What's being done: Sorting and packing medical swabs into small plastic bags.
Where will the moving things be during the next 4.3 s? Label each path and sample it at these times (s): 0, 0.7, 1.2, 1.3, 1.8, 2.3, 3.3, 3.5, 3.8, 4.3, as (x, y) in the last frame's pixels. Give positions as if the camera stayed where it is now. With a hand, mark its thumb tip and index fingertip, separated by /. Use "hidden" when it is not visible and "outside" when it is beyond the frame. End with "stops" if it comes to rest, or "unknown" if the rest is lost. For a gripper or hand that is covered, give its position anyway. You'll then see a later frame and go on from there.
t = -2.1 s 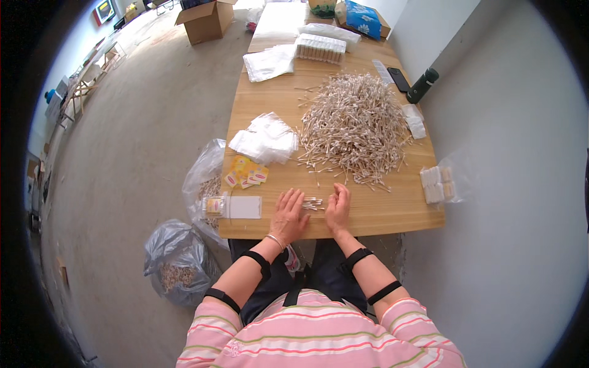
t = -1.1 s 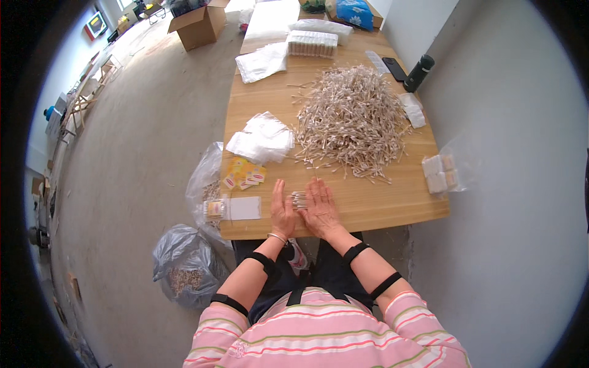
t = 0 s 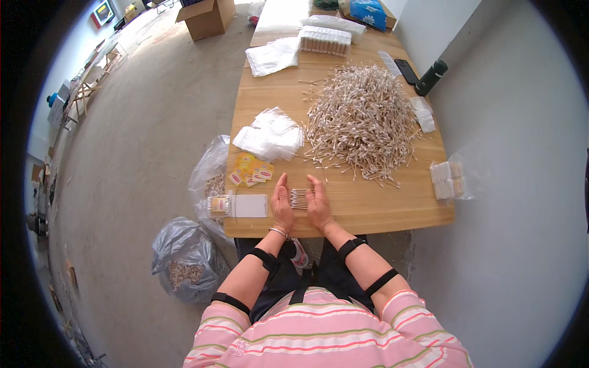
left hand: (282, 186)/(286, 175) (305, 205)/(300, 188) (284, 190)/(286, 178) (284, 189)/(287, 178) (278, 188)/(287, 178) (294, 218)/(290, 202) (303, 227)/(295, 204) (302, 224)/(294, 202) stops
right hand: (310, 191)/(312, 176) (324, 178)/(322, 177) (319, 192)/(320, 180) (313, 192)/(315, 179) (297, 215)/(310, 188) (294, 222)/(308, 188) (298, 221)/(308, 187) (300, 220)/(308, 187) unknown

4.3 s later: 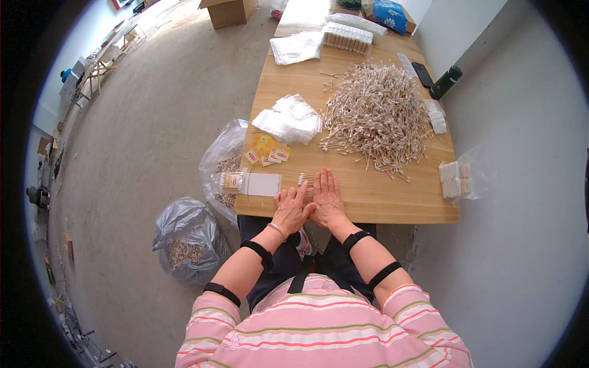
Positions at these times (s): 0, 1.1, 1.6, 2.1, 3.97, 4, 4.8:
bunch of cotton swabs: (308, 186) (311, 184) (307, 189) (300, 191) (253, 185) (252, 185) hidden
left hand: (313, 206)/(306, 183) (306, 197)/(305, 173) (305, 192)/(302, 176) (288, 177)/(291, 167) (230, 173)/(239, 171) stops

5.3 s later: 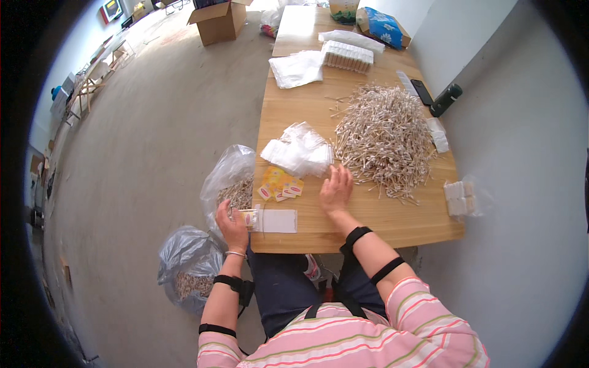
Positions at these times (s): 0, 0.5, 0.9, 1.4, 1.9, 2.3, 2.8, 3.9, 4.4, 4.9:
bunch of cotton swabs: hidden (352, 203) (359, 208) (348, 213) stops
left hand: (237, 209)/(230, 202) (332, 222)/(334, 204) (349, 219)/(352, 206) (335, 222)/(337, 218) (335, 221)/(334, 202) (338, 221)/(338, 210) (338, 221)/(340, 215) (343, 223)/(334, 200) (343, 223)/(334, 202) (339, 222)/(342, 210)
right hand: (326, 181)/(330, 168) (351, 216)/(350, 212) (360, 208)/(368, 198) (353, 204)/(358, 194) (360, 218)/(365, 205) (359, 216)/(356, 205) (361, 205)/(362, 202) (358, 202)/(356, 196) (360, 195)/(360, 194) (363, 200)/(364, 193)

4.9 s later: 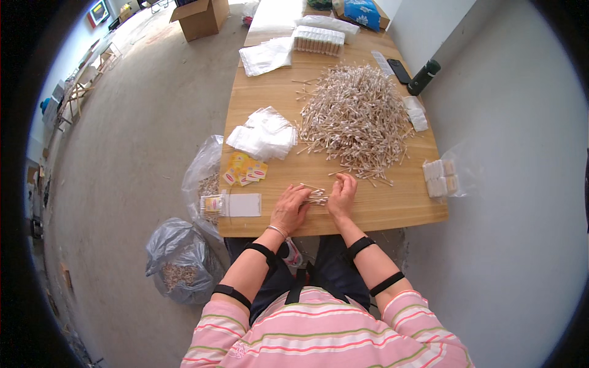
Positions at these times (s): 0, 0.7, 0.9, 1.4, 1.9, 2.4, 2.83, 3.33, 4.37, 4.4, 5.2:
bunch of cotton swabs: (316, 196) (298, 196) (298, 195) (297, 201) (297, 200) (301, 204) (303, 203) (299, 202) stops
left hand: (308, 204)/(310, 192) (285, 188)/(288, 177) (284, 186)/(286, 177) (283, 187)/(286, 178) (282, 186)/(285, 177) (283, 192)/(285, 180) (289, 191)/(292, 181) (277, 186)/(285, 177) (283, 186)/(289, 176) stops
right hand: (334, 182)/(336, 175) (294, 209)/(306, 179) (293, 207)/(306, 178) (293, 215)/(304, 185) (294, 215)/(303, 186) (313, 202)/(312, 186) (307, 198)/(311, 181) (298, 217)/(309, 184) (306, 190)/(305, 178) (306, 192)/(305, 179) (293, 223)/(306, 190)

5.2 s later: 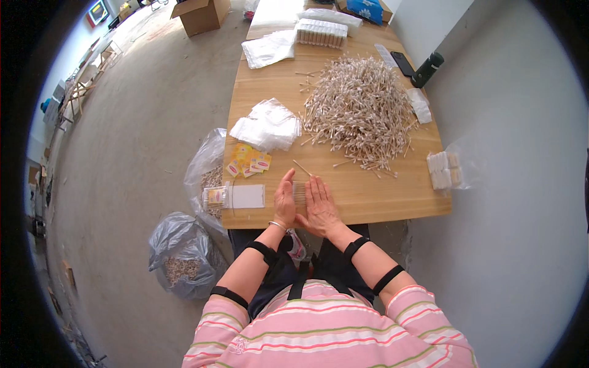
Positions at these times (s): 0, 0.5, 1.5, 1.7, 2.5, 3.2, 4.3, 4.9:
bunch of cotton swabs: (300, 193) (298, 193) (300, 192) (300, 193) (300, 192) (300, 193) (296, 195) (254, 197)
left hand: (286, 180)/(292, 170) (286, 182)/(291, 172) (304, 221)/(298, 196) (304, 219)/(298, 196) (305, 213)/(299, 192) (305, 208)/(297, 187) (293, 195)/(289, 179) (244, 187)/(248, 176)
right hand: (296, 216)/(310, 182) (293, 216)/(308, 181) (301, 216)/(310, 180) (302, 216)/(310, 180) (302, 215)/(309, 181) (301, 212)/(309, 181) (294, 217)/(306, 186) (253, 213)/(265, 185)

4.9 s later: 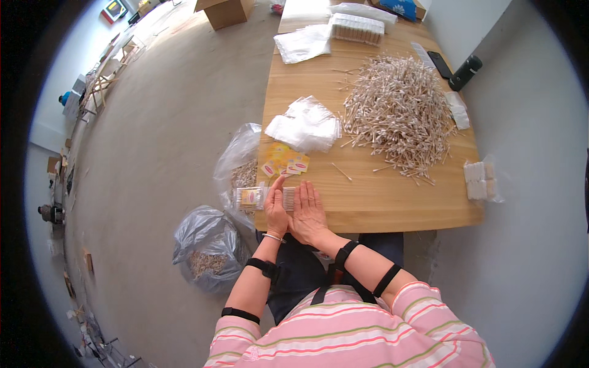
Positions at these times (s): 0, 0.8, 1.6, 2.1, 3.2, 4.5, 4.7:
bunch of cotton swabs: (289, 199) (287, 198) (269, 196) (270, 197) hidden hidden hidden
left hand: (278, 188)/(283, 176) (258, 188)/(251, 174) (248, 187)/(250, 179) (244, 186)/(248, 177) (251, 198)/(256, 201) (252, 200)/(257, 200) (259, 198)/(262, 200)
right hand: (287, 215)/(300, 187) (282, 218)/(295, 187) (262, 218)/(274, 187) (274, 193)/(275, 180) (258, 194)/(253, 182) (252, 194)/(251, 182) (252, 194)/(249, 182)

